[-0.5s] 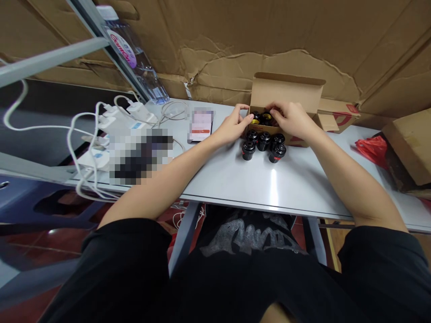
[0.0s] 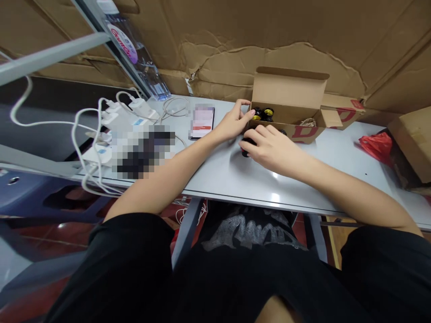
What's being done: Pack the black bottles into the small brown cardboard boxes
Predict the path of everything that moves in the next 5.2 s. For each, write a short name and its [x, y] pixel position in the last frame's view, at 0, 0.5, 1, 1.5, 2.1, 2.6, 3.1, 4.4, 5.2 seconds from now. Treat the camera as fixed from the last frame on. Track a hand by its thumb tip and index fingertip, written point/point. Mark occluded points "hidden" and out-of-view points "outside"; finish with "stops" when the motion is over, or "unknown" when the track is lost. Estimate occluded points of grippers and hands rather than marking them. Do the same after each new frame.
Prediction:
black bottle with red label: [246, 149] [244, 155] [286, 97] [290, 102] [289, 106] [288, 105] [292, 105] [290, 110] [285, 108]
right hand: [252, 146]/[243, 146] [247, 155]/[235, 155] [278, 110]/[277, 88] [282, 104]/[284, 97] [283, 108]/[281, 99] [279, 114]/[279, 100] [281, 108]/[281, 101] [276, 120]/[282, 111] [275, 120]/[282, 107]

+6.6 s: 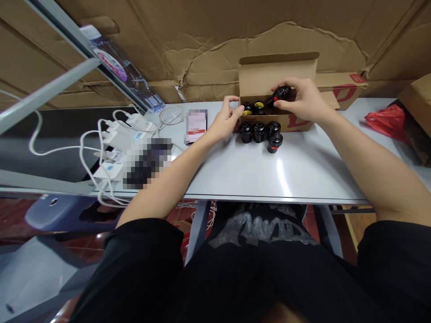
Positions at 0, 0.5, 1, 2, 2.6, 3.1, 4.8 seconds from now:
black bottle with red label: [279, 96] [282, 95] [279, 101] hidden [272, 108] [272, 108] [268, 107]

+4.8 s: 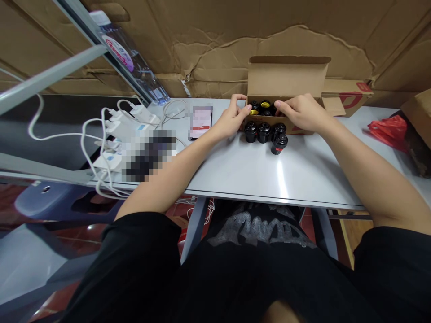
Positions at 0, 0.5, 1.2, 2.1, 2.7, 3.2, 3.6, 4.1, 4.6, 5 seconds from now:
black bottle with red label: [279, 144] [279, 144] [275, 144] [303, 87] [303, 83] [302, 83] [302, 85] [293, 92] [298, 88] [296, 89]
right hand: [269, 104]/[277, 117] [271, 142]/[274, 130] [277, 150]/[274, 148] [296, 82]/[293, 84] [299, 71]/[286, 83] [291, 83]/[286, 84] [291, 88]/[288, 84] [285, 103]/[281, 91] [286, 92]/[293, 93] [282, 95]/[290, 97]

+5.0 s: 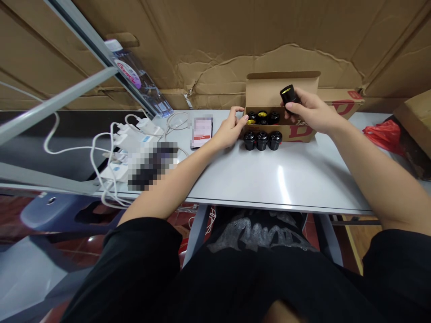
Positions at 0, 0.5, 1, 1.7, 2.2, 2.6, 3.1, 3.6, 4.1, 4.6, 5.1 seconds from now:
black bottle with red label: [290, 99] [290, 98] [291, 100] [290, 100] [288, 100] [290, 102] [290, 103] [277, 120] [275, 122] stops
right hand: [277, 105]/[285, 106] [277, 103]/[285, 102] [275, 112]/[286, 105] [274, 110]/[285, 105] [275, 106]/[281, 102] [275, 115]/[281, 104] [273, 112]/[278, 103] [274, 124]/[271, 117] [276, 123]/[272, 121] [276, 121]/[273, 118] [283, 150]/[272, 143]

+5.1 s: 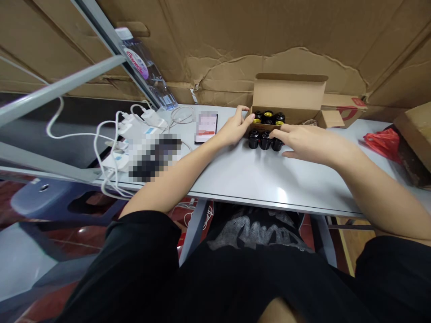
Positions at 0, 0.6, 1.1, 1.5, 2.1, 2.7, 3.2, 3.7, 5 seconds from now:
black bottle with red label: [277, 142] [284, 148] [285, 132] [302, 102] [301, 104] [302, 105] [304, 105] [304, 102] [290, 121]
right hand: [286, 151]/[275, 144] [290, 152]/[280, 146] [284, 142]/[275, 134] [296, 115]/[294, 101] [293, 119]/[295, 101] [292, 117]/[290, 103] [294, 112]/[295, 106] [290, 114]/[292, 96] [288, 124]/[283, 122]

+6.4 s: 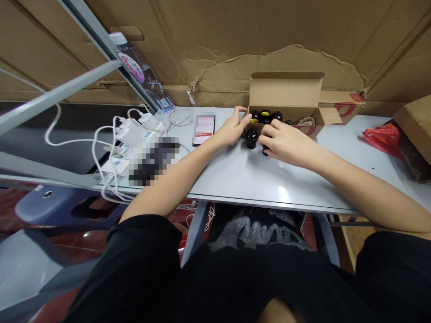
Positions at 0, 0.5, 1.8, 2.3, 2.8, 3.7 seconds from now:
black bottle with red label: [265, 147] [265, 152] [302, 98] [301, 97] [300, 101] [295, 108]
left hand: [252, 113]/[247, 113] [252, 112]/[247, 113] [251, 114]/[247, 113] [253, 113]/[248, 114] [252, 113]/[248, 114] [257, 127]/[252, 126]
right hand: [267, 144]/[262, 147] [261, 157]/[260, 156] [298, 107]/[302, 93] [296, 108]/[302, 92] [297, 108]/[302, 96] [290, 114]/[285, 105]

